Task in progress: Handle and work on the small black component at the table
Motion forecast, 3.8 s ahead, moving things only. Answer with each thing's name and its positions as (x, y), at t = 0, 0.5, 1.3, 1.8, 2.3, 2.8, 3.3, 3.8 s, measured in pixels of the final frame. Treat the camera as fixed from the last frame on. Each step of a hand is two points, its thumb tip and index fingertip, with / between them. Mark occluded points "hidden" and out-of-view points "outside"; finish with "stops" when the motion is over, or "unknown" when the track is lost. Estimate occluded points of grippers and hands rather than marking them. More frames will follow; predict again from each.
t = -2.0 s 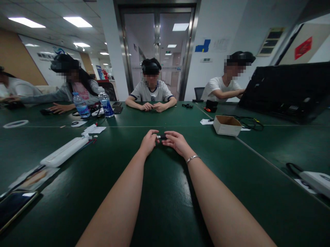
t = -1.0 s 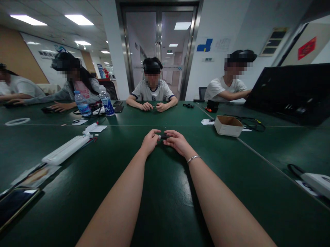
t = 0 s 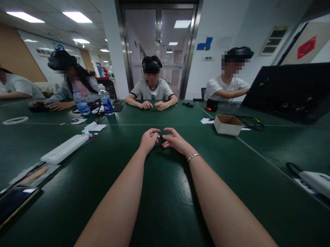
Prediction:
left hand: (157, 135)/(160, 132) (157, 135)/(160, 132) (157, 134)/(160, 132) (157, 134)/(160, 132) (157, 129)/(158, 133) (159, 131)/(160, 132) (164, 133)/(160, 135) (167, 141)/(162, 139)
right hand: (162, 137)/(164, 131) (162, 138)/(164, 131) (162, 137)/(163, 132) (163, 136)/(163, 131) (160, 141)/(160, 135) (158, 141)/(160, 136) (157, 143)/(161, 139) (164, 140)/(161, 135)

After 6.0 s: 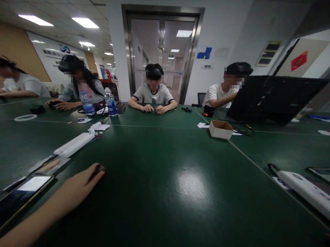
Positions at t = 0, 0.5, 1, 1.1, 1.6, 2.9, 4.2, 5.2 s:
small black component: (100, 168) (157, 138) (164, 138) (163, 137) (166, 133) (162, 134) stops
left hand: (109, 169)/(110, 168) (161, 140)/(160, 138) (162, 140)/(161, 136) (162, 139)/(161, 135) (159, 132)/(157, 132) (161, 132)/(159, 133) (157, 130)/(157, 138) (156, 129)/(157, 138)

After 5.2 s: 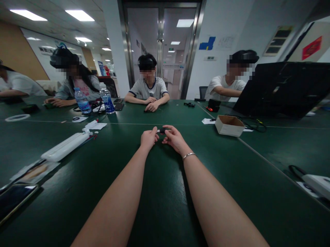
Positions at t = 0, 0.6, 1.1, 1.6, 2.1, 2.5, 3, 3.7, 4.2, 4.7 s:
left hand: (156, 127)/(158, 137) (157, 128)/(158, 129) stops

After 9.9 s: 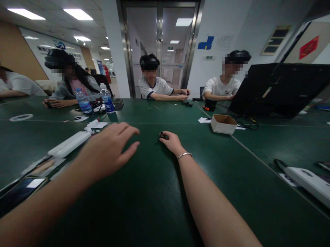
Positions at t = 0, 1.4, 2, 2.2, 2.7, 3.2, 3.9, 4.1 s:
right hand: (160, 139)/(160, 135) (165, 133)/(164, 129) (165, 132)/(164, 129) (165, 132)/(164, 129) stops

